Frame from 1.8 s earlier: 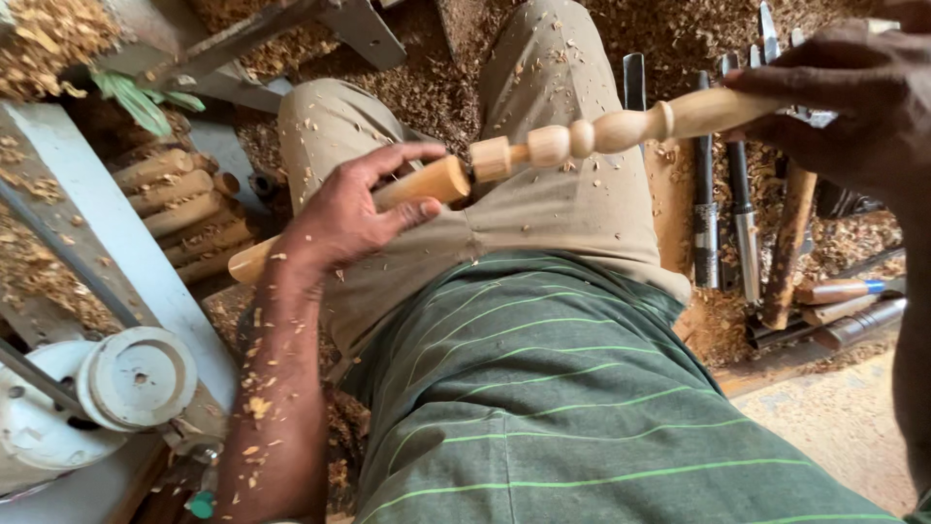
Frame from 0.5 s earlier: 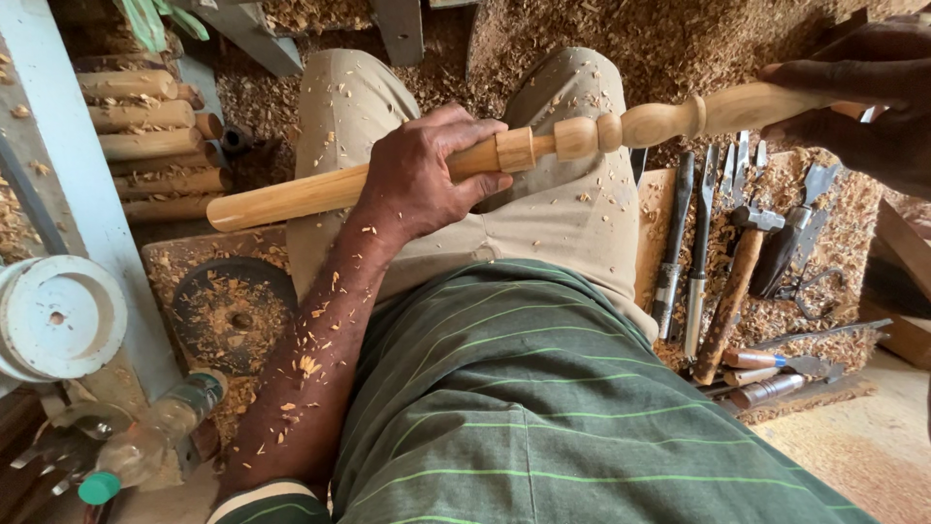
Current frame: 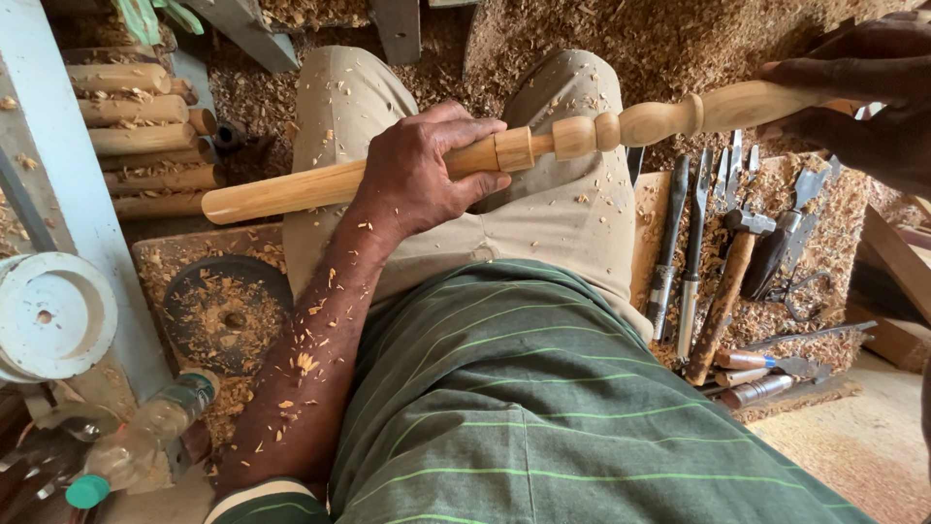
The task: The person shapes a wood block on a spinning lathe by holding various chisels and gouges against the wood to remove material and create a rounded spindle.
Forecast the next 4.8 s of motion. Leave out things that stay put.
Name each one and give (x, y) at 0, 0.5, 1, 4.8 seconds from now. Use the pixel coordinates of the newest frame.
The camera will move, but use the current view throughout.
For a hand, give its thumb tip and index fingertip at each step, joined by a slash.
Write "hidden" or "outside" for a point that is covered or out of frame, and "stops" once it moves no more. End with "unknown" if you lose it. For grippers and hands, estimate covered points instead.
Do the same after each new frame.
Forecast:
left hand: (508, 187)/(503, 126) (502, 187)/(499, 114) (506, 178)/(501, 114) (326, 23)/outside
right hand: (781, 131)/(767, 93) (772, 126)/(760, 87) (764, 127)/(756, 83) (743, 119)/(773, 107)

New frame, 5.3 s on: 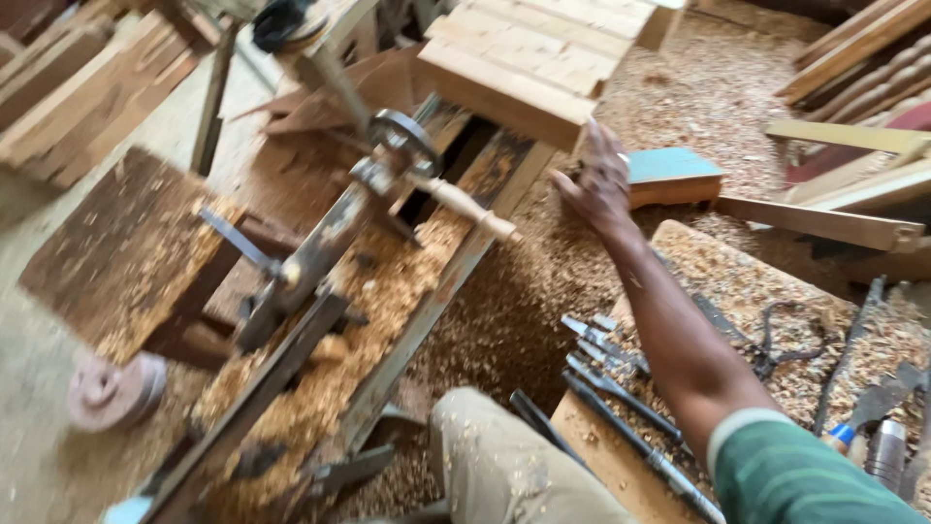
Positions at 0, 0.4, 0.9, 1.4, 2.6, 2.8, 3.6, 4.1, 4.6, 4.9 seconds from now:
square wood block: (503, 96) (495, 107) (511, 294) outside outside outside (234, 473) (174, 386) (205, 390) (201, 385)
right hand: (554, 178)/(594, 124) (538, 167)/(559, 143) (605, 389)/(571, 378) outside/(436, 477) outside/(414, 490) outside/(416, 489) (342, 492)/(325, 446) (232, 327)/(200, 303) (278, 330)/(255, 288) (284, 326)/(266, 284)

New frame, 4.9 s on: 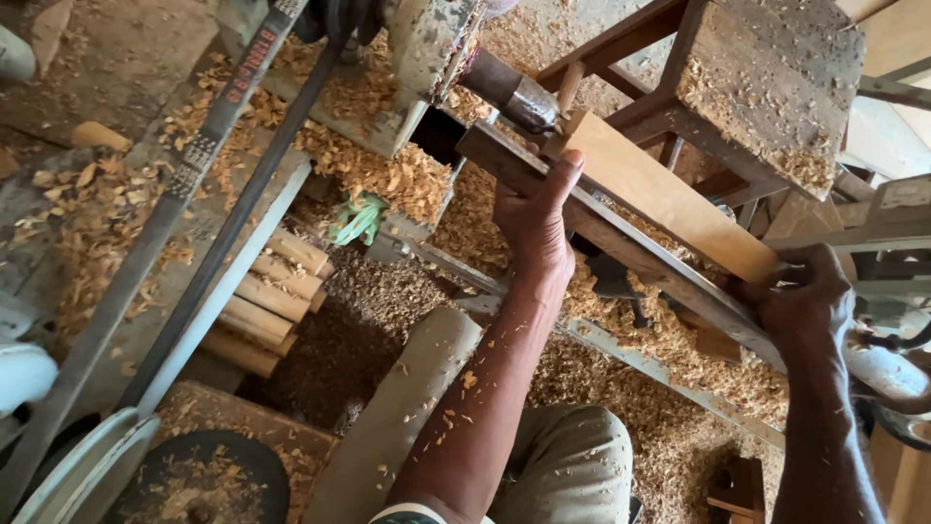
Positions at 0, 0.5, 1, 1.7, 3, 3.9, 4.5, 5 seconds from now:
square wood block: (669, 199) (669, 195) (626, 193) (609, 173) (850, 394) (907, 437) stops
left hand: (572, 162)/(543, 151) (575, 162)/(546, 144) (521, 170)/(517, 145) (525, 136)/(515, 129) (908, 453)/(880, 395) (700, 239)/(656, 205) (712, 245)/(651, 218) unknown
right hand: (730, 282)/(782, 263) (740, 272)/(784, 260) (743, 259)/(756, 234) (708, 266)/(840, 264) outside outside/(860, 519) outside/(869, 518) outside/(837, 514)

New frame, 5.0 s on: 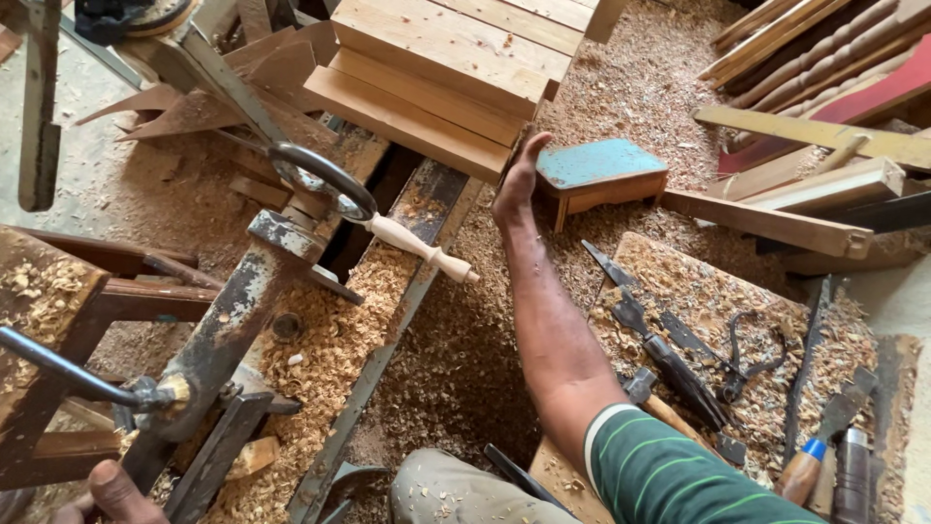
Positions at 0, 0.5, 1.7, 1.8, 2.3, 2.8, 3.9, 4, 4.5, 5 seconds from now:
square wood block: (439, 55) (439, 55) (439, 55) (439, 55) (433, 69) (443, 132) stops
square wood block: (426, 98) (426, 98) (426, 98) (426, 98) (426, 98) (426, 98) (371, 454) outside outside outside
right hand: (560, 142)/(550, 133) (583, 73)/(589, 70) (540, 94)/(534, 102) (540, 79)/(542, 103) (521, 113)/(532, 111) (547, 122)/(537, 124) (608, 297)/(573, 280) (483, 381)/(463, 357) outside outside

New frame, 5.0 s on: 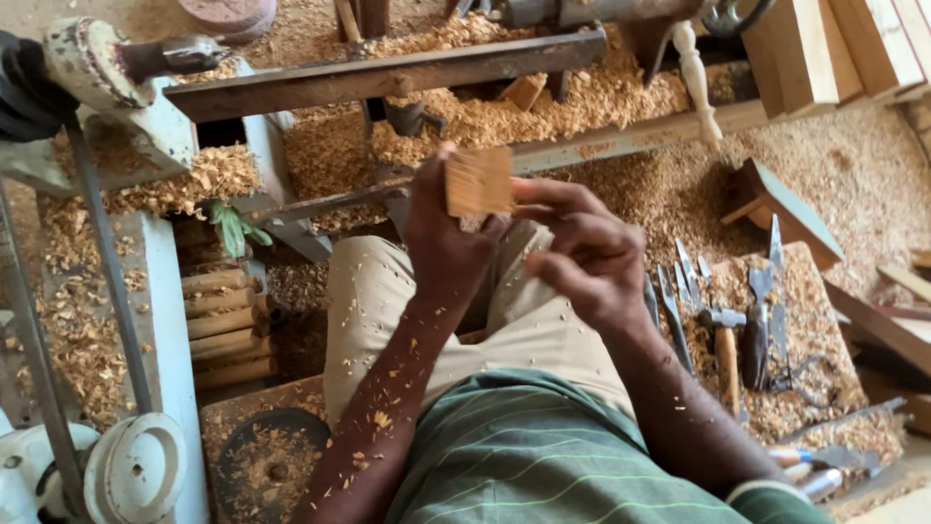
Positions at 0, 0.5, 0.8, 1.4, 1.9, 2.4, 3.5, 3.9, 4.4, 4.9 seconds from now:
square wood block: (477, 186) (449, 202) (410, 182) (445, 213) (386, 145) (394, 59) (365, 27) (369, 28) (360, 23) (345, 27)
left hand: (510, 201)/(451, 145) (488, 211)/(417, 164) (364, 166)/(341, 154) (351, 178)/(365, 176) (331, 133)/(307, 107) (276, 97)/(266, 88) (270, 64)/(273, 71) (274, 63)/(266, 72) (270, 60)/(263, 69) (256, 74)/(249, 91)
right hand: (535, 254)/(547, 258) (472, 271)/(477, 242) (517, 258)/(551, 160) (493, 269)/(562, 168) (490, 236)/(521, 193) (499, 104)/(516, 57) (502, 50)/outside (528, 40)/outside (512, 29)/outside (498, 41)/outside

